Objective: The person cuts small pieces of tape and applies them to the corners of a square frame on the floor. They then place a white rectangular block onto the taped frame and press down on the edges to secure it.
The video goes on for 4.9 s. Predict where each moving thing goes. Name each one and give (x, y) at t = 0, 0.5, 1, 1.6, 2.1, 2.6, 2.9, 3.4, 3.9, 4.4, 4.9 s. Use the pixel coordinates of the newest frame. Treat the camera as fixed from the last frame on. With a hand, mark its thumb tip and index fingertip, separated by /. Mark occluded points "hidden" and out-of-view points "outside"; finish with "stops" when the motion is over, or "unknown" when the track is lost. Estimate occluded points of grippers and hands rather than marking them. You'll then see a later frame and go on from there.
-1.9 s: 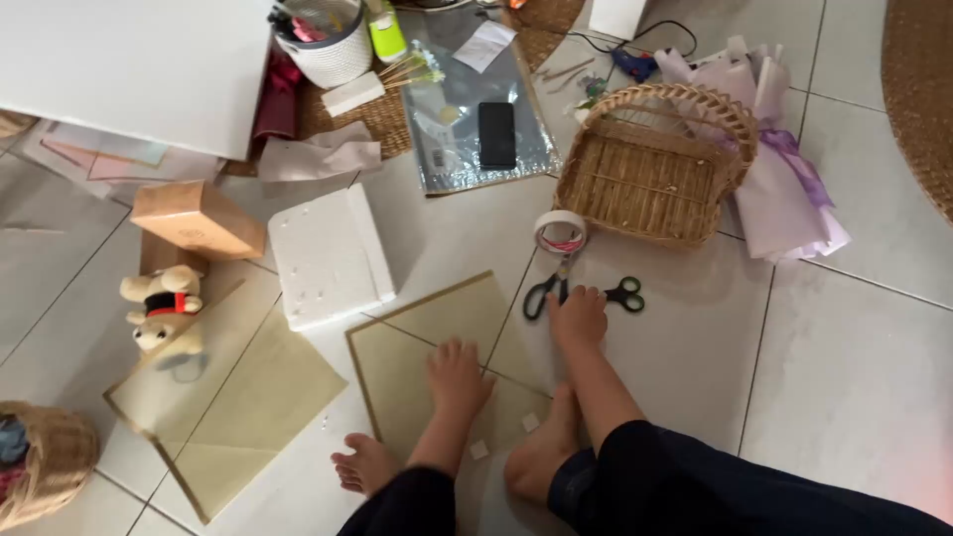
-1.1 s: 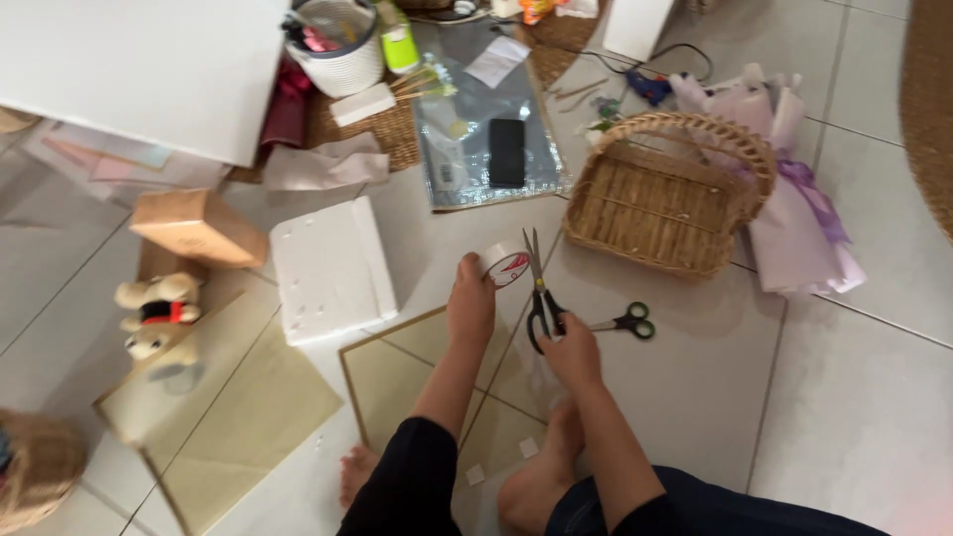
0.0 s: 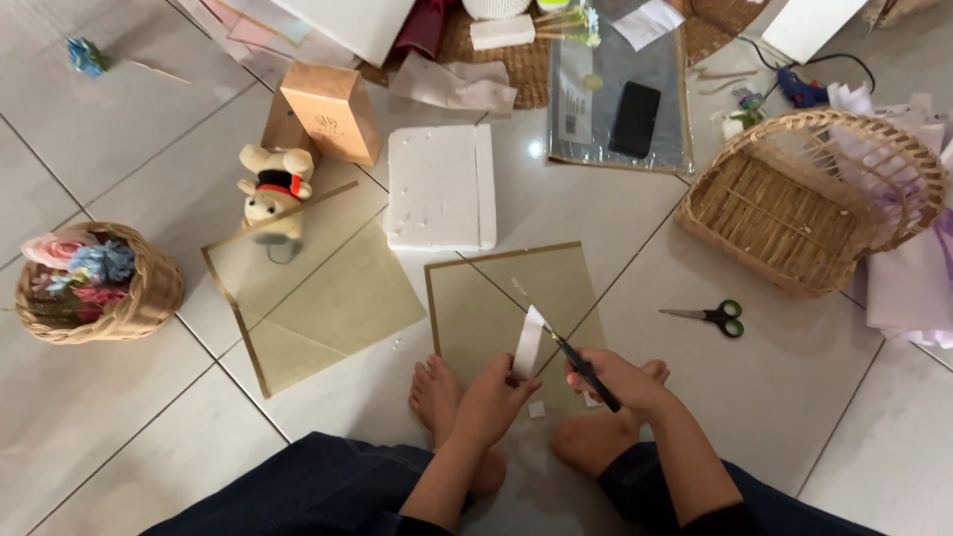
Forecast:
white tape roll: (527, 348) (530, 360) (533, 365) (531, 364) (530, 362) (529, 358) (531, 357) (528, 362) (532, 357) (532, 351) (525, 377)
large black-handled scissors: (567, 350) (576, 352) (588, 334) (590, 328) (589, 324) (629, 332) (594, 346) (589, 348) (593, 348) (596, 334) (623, 332)
small white tape piece: hidden hidden hidden hidden hidden hidden hidden (542, 324) (540, 311) (530, 286) (527, 282)
left hand: (539, 382)/(513, 385) (544, 372)/(522, 322) (547, 371)/(543, 325) (543, 371)/(544, 323) (542, 370)/(554, 325) (543, 377)/(537, 304) (544, 374)/(539, 302) (540, 380)/(533, 297) (543, 375)/(532, 292) (542, 345)/(514, 272) (535, 349)/(518, 273)
right hand: (567, 378)/(575, 381) (563, 366)/(587, 375) (590, 372)/(613, 346) (599, 368)/(623, 324) (607, 360)/(626, 310) (641, 367)/(663, 344) (606, 377)/(632, 365) (594, 375)/(624, 371) (603, 377)/(635, 371) (605, 362)/(638, 360) (616, 364)/(654, 356)

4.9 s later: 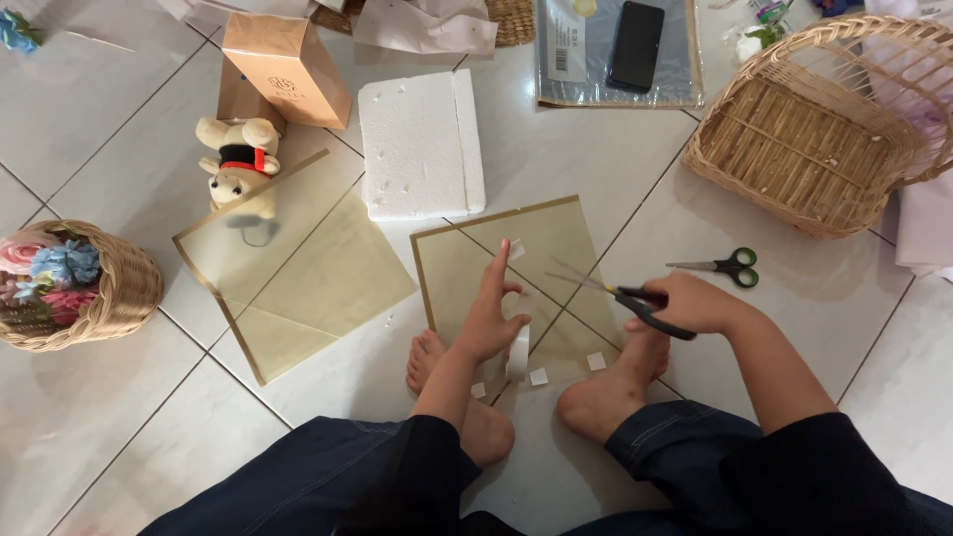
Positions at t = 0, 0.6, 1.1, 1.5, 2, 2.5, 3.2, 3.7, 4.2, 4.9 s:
white tape roll: (518, 351) (520, 351) (519, 352) (515, 352) (535, 275) (528, 298) (529, 299) (528, 300) (525, 302) (541, 297)
large black-handled scissors: (622, 296) (581, 324) (579, 318) (587, 317) (595, 306) (603, 306) (606, 284) (614, 275) (605, 292) (620, 281)
small white tape piece: (515, 249) (514, 255) (519, 256) (502, 247) (503, 253) (516, 257) (525, 232) (530, 231) (518, 224) (517, 230)
small white tape piece: hidden (524, 302) (526, 300) (510, 272) (514, 279) hidden hidden hidden hidden (532, 232)
left hand: (528, 320)/(504, 240) (536, 338)/(505, 251) (537, 340)/(510, 252) (537, 324)/(504, 245) (543, 322)/(518, 268) (545, 320)/(538, 275) (555, 300)/(543, 267) (555, 294)/(542, 265) (551, 295)/(539, 259) (563, 322)/(532, 233)
right hand: (615, 331)/(656, 319) (594, 353)/(623, 345) (593, 348)/(624, 341) (609, 341)/(638, 342) (603, 335)/(644, 328) (606, 337)/(639, 331) (613, 319)/(646, 304) (611, 314)/(642, 285) (613, 324)/(641, 319) (616, 315)/(649, 298)

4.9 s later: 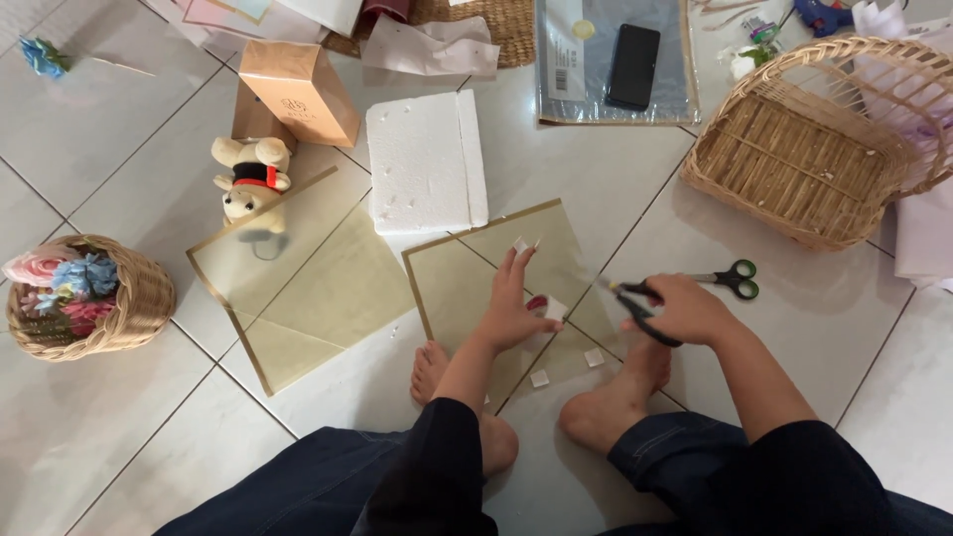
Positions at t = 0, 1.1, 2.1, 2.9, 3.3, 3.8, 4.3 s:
white tape roll: (545, 310) (626, 246) (634, 243) stops
large black-handled scissors: (622, 293) (676, 250) stops
small white tape piece: (520, 244) (430, 273) (405, 290) (415, 243) (361, 257) (374, 256) (385, 254)
small white tape piece: (535, 246) (447, 265) hidden (425, 242) (409, 240) (393, 239) (406, 238)
small white tape piece: hidden (470, 268) (444, 303) (432, 235) (446, 258) (442, 267) (440, 268)
left hand: (566, 334)/(534, 247) (481, 350)/(469, 273) (438, 327)/(412, 289) (443, 295)/(436, 249) (424, 286)/(414, 258) (433, 293)/(426, 269) (433, 293)/(440, 272)
right hand: (618, 327)/(651, 309) (615, 233)/(618, 231) (550, 310)/(548, 272) (442, 241)/(452, 239) (457, 262)/(468, 261) stops

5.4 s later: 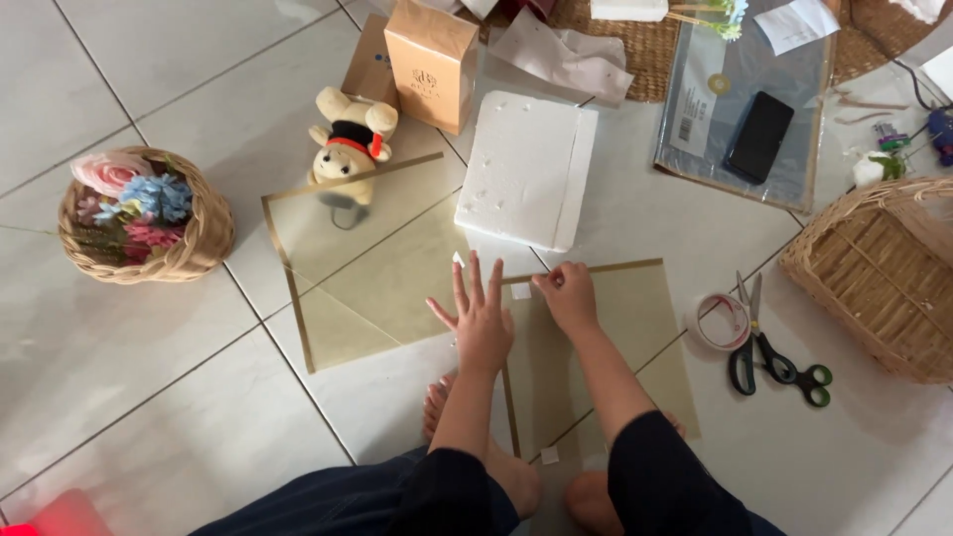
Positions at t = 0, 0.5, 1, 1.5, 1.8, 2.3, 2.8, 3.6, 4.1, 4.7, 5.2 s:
small white tape piece: (457, 259) (530, 262) (537, 263) (503, 275) (544, 275) (569, 275) (560, 273) (651, 274) (632, 280) stops
small white tape piece: hidden (551, 282) (560, 281) (595, 278) (582, 284) stops
left hand: (503, 313)/(500, 262) (531, 331)/(486, 265) (545, 336)/(500, 266) (524, 311)/(481, 271) (559, 316)/(542, 275) (575, 309)/(564, 270) (572, 309)/(548, 268) (587, 331)/(569, 271) (589, 325)/(590, 291) stops
right hand: (533, 276)/(551, 281) (557, 295)/(562, 290) (563, 292)/(563, 293) (602, 275)/(604, 278) (588, 279)/(592, 286) (587, 284)/(592, 288) (581, 284)/(608, 283) (660, 273)/(659, 277) (638, 275)/(639, 280) (638, 270)/(639, 276) (631, 270)/(641, 276)

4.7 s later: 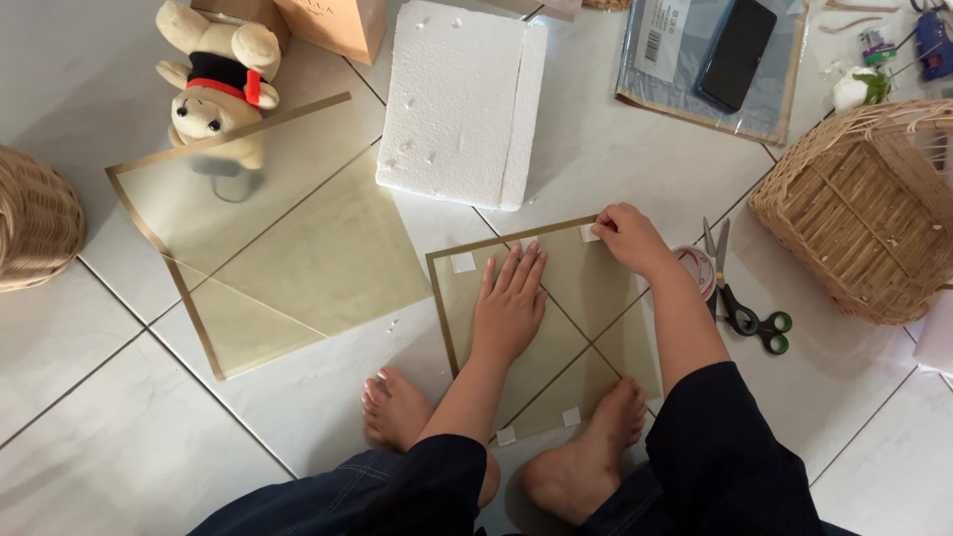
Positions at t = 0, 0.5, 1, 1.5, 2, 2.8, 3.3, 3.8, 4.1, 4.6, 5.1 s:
translucent gold-edged sheet: (548, 325) (548, 325) (548, 325) (548, 325) (548, 325) (543, 329) (574, 322) (877, 347) (861, 352) (883, 298) (802, 273)
translucent gold-edged sheet: (270, 238) (270, 238) (270, 238) (270, 238) (270, 238) (270, 238) (295, 256) (245, 327) stops
white styrofoam block: (462, 106) (462, 106) (462, 106) (462, 106) (462, 106) (462, 106) (471, 120) (499, 145) (497, 148) (525, 217) (520, 251)
small white tape piece: (590, 232) (590, 232) (585, 236) (582, 232) (580, 231) (583, 232) (656, 255) outside outside outside (864, 373)
small white tape piece: (530, 244) (530, 244) (530, 244) (530, 244) (530, 244) (530, 244) (599, 245) outside outside outside (657, 335)
small white tape piece: (463, 262) (463, 262) (463, 262) (463, 262) (463, 262) (508, 249) (537, 241) outside (938, 217) outside (704, 315)
left hand: (543, 293)/(543, 254) (542, 294)/(542, 254) (542, 295)/(542, 255) (540, 296)/(539, 256) (539, 295)/(538, 255) (510, 259)/(505, 217) (458, 241)/(450, 200) (400, 273)/(348, 256) (463, 259)/(488, 209) (527, 310)/(534, 268) (524, 323)/(500, 275)
right hand: (597, 225)/(598, 231) (589, 224)/(600, 230) (578, 227)/(617, 234) (580, 228)/(616, 237) (581, 223)/(615, 234) (570, 256)/(630, 245) (634, 282)/(671, 269) (950, 370)/outside (919, 369)/(925, 371) (943, 370)/(940, 366) (828, 356)/(862, 353)

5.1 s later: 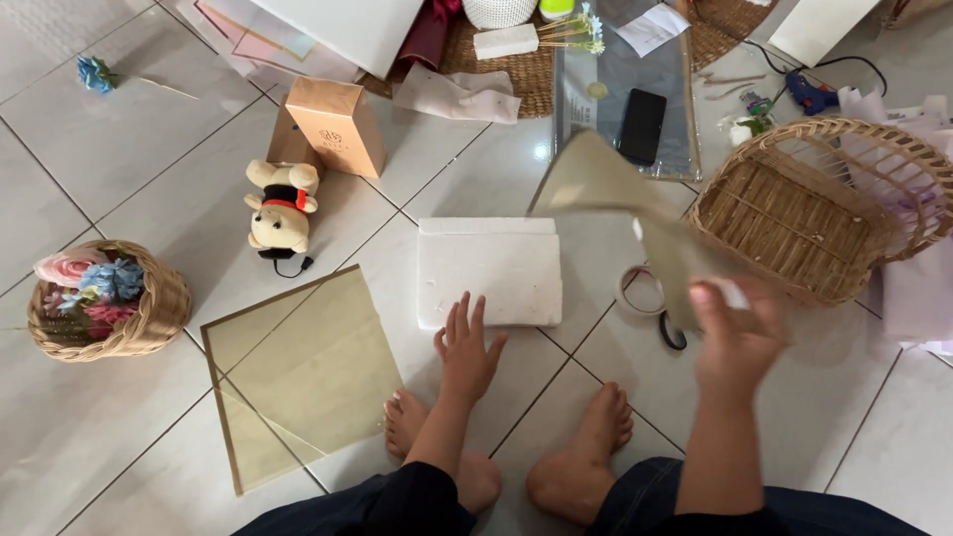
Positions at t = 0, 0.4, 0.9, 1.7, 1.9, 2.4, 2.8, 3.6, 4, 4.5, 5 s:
translucent gold-edged sheet: (640, 223) (466, 270) (492, 271) stops
small white tape piece: (727, 293) hidden hidden (435, 338) (435, 338) hidden hidden hidden (432, 336) stops
small white tape piece: (583, 298) (471, 350) (493, 333) stops
small white tape piece: (607, 264) (537, 347) (547, 331) stops
left hand: (504, 332)/(482, 299) (362, 316)/(418, 288) (419, 325)/(403, 313) (415, 327)/(409, 320) (412, 324)/(407, 320) (427, 303)/(424, 282) (443, 316)/(425, 288) (420, 310)/(396, 292) (403, 316)/(388, 295) (416, 331)/(393, 306) (416, 334)/(395, 306)
right hand: (699, 287)/(723, 281) (540, 324)/(537, 330) (572, 311)/(556, 305) (575, 311)/(584, 289) (572, 311)/(583, 290) (559, 299)/(563, 278) (538, 307)/(558, 282) (552, 300)/(583, 275) (568, 303)/(589, 278) (572, 312)/(592, 285) (575, 320)/(589, 288)

